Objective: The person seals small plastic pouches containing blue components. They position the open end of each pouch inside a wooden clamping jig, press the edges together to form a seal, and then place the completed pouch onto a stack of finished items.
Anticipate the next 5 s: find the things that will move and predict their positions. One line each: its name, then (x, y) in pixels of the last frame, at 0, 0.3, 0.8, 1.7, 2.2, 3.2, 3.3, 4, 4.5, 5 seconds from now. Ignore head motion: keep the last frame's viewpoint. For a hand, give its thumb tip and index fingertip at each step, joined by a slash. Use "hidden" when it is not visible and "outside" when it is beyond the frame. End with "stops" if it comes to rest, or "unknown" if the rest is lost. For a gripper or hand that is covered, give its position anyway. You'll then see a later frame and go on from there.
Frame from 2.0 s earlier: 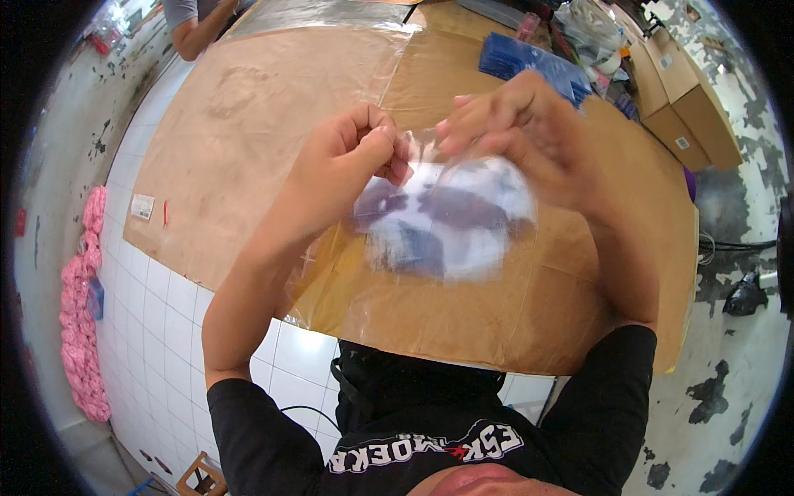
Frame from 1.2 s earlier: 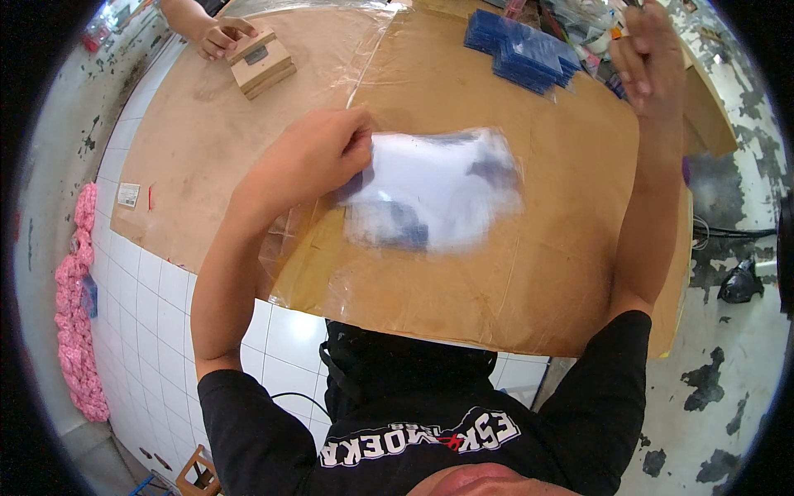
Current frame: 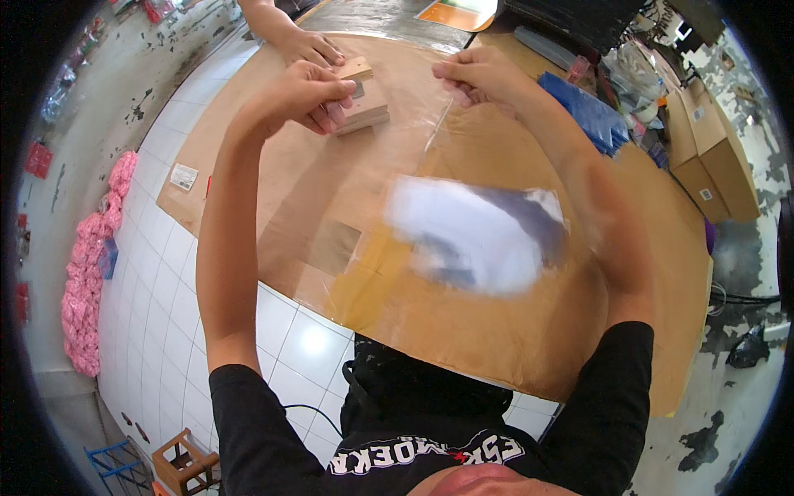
clear plastic sheet: (399, 118) (374, 119) (363, 122) (359, 119) stops
left hand: (358, 83)/(342, 107) (322, 100)/(311, 121) (315, 104)/(308, 125) (321, 98)/(319, 111) (318, 99)/(323, 108) (318, 99)/(324, 107) (320, 98)/(324, 109) (312, 94)/(315, 102) (272, 43)/(271, 53) (448, 217)/(460, 163)
right hand: (431, 68)/(439, 79) (397, 79)/(408, 86) (387, 83)/(402, 92) (387, 77)/(390, 75) (386, 80)/(385, 77) (385, 76)/(385, 75) (385, 76)/(385, 75) (400, 62)/(400, 61) outside (510, 277)/(497, 185)

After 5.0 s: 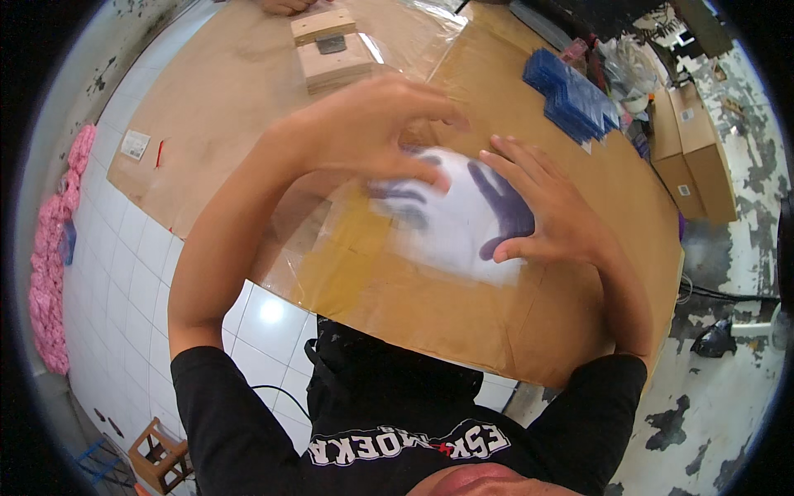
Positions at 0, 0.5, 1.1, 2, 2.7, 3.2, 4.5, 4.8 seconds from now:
pile of clear plastic films: (457, 216) (468, 218) (470, 218) (470, 218) (474, 216) (464, 215) (475, 212) (476, 214)
left hand: (436, 187)/(453, 129) (416, 225)/(458, 164) (420, 217)/(454, 167) (427, 226)/(452, 166) (475, 204)/(474, 179) (451, 153)/(453, 148) (454, 183)/(451, 181) (455, 183)/(452, 181)
right hand: (496, 256)/(489, 157) (504, 241)/(494, 168) (486, 300)/(456, 236) (489, 261)/(480, 217) (502, 203)/(496, 196) (506, 192)/(495, 194) (580, 123)/(573, 89) (581, 88)/(579, 58)

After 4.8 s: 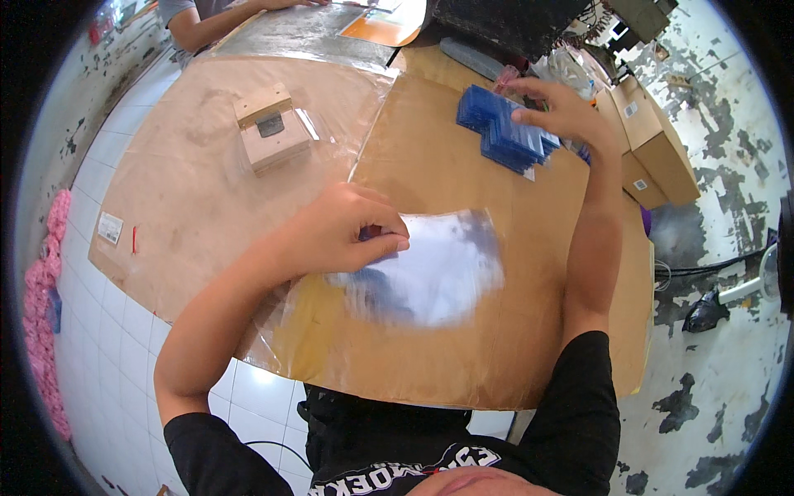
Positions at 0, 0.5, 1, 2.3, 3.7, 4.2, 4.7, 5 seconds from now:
thin bunch of bluish clear plastic sheets: hidden hidden (521, 130) (523, 130) (512, 131) (434, 168) (416, 212) (409, 217)
left hand: (399, 245)/(397, 243) (398, 248)/(394, 245) (397, 245)/(395, 244) (398, 246)/(394, 246) (399, 247)/(394, 246) (372, 152)/(404, 150) (408, 213)/(418, 209) (409, 218)/(422, 198)
right hand: (516, 119)/(511, 87) (525, 153)/(519, 117) (529, 149)/(520, 121) (532, 123)/(532, 121) (517, 167)/(500, 101) (471, 227)/(423, 118) (422, 191)/(405, 167) (428, 216)/(409, 182)

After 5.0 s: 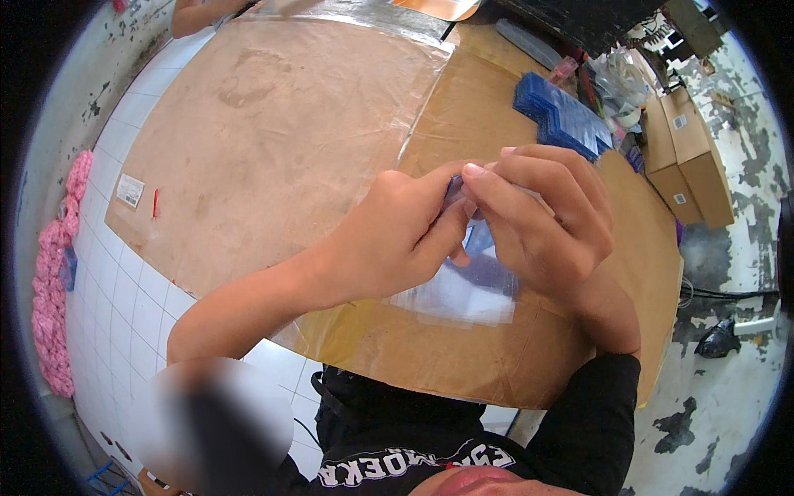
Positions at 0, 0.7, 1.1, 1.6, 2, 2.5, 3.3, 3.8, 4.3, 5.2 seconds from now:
thin bunch of bluish clear plastic sheets: (469, 205) (471, 185) (484, 144) (435, 102) (463, 122) (470, 198) (498, 137) (428, 89) (479, 193) (489, 149)
left hand: (469, 206)/(482, 185) (469, 198)/(484, 134) (422, 125)/(427, 101) (373, 92)/(370, 67) (418, 121)/(425, 95) (464, 211)/(483, 171) (416, 125)/(426, 95) (362, 81)/(353, 53) (469, 205)/(485, 157) (439, 173)/(466, 134)
right hand: (488, 206)/(480, 169) (478, 188)/(499, 178) (583, 138)/(585, 155) (455, 189)/(453, 170) (465, 206)/(462, 190) (500, 194)/(497, 162) (673, 203)/(649, 179) (430, 219)/(437, 206) (507, 170)/(509, 146) (541, 193)/(554, 184)

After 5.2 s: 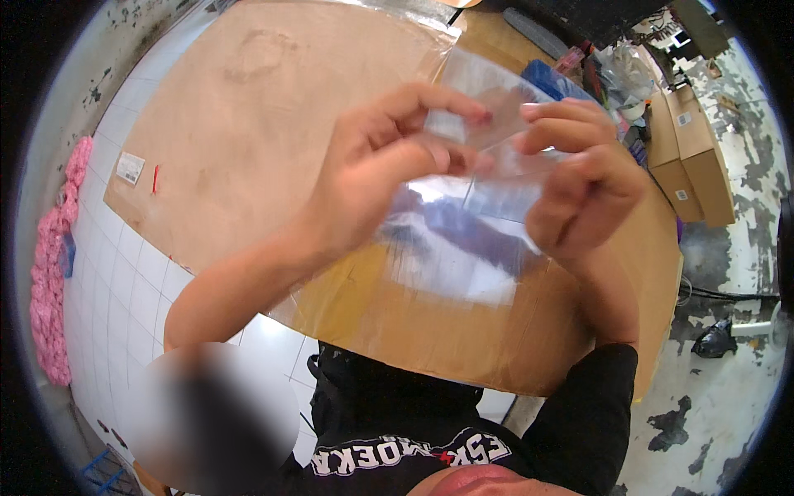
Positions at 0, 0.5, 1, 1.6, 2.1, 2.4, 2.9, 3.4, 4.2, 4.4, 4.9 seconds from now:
thin bunch of bluish clear plastic sheets: (494, 126) (451, 69) (484, 108) (471, 193) (481, 197) (491, 160) (483, 203) stops
clear plastic sheet: hidden hidden hidden hidden hidden hidden hidden (432, 127) (322, 130) (321, 128) (315, 112)
left hand: (444, 144)/(471, 107) (372, 52)/(343, 24) (434, 101)/(439, 89) (477, 188)/(480, 179) (473, 185)/(484, 154) (453, 145)/(469, 134) (469, 165)/(455, 164) (392, 64)/(373, 83) (275, 99)/(259, 121) (273, 99)/(259, 120) (269, 86)/(259, 106)
right hand: (546, 164)/(558, 156) (618, 191)/(622, 165) (465, 194)/(472, 178) (505, 184)/(507, 142) (488, 161)/(507, 151) (556, 120)/(561, 119) (576, 108)/(575, 97) (477, 93)/(475, 98) (337, 83)/(349, 92) (334, 79)/(347, 89) (328, 61)/(340, 73)

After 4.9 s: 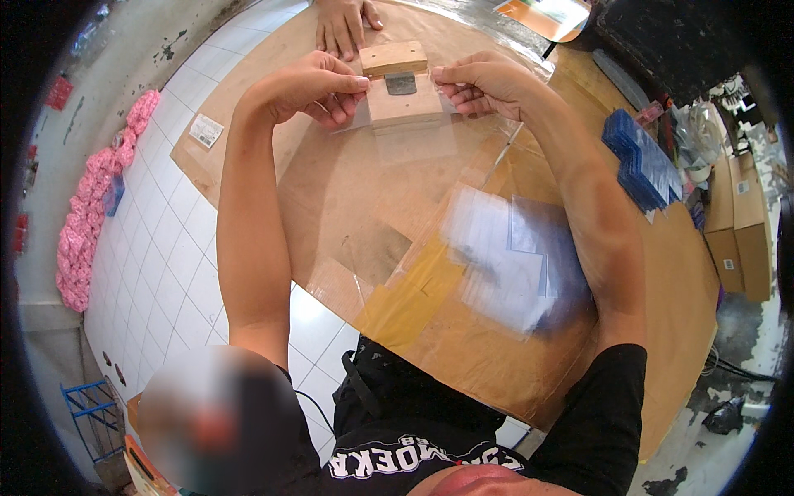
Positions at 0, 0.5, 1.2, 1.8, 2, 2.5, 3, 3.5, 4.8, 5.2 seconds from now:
thin bunch of bluish clear plastic sheets: (548, 242) (548, 242) (548, 242) (548, 242) (548, 242) (548, 242) (548, 242) (548, 242) (548, 242) (565, 213)
left hand: (370, 84)/(356, 101) (371, 82)/(356, 98) (365, 85)/(355, 96) (364, 85)/(361, 96) (365, 84)/(357, 99) (368, 83)/(356, 99) (365, 86)/(350, 97) (364, 82)/(355, 98) (542, 181)/(533, 173) (550, 194)/(552, 185)
right hand: (431, 71)/(440, 86) (433, 76)/(432, 77) (434, 74)/(431, 73) (434, 74)/(431, 73) (434, 74)/(432, 73) (434, 75)/(431, 72) (435, 75)/(432, 73) (441, 70)/(436, 68) (555, 259)/(551, 193) (594, 211)/(584, 185)

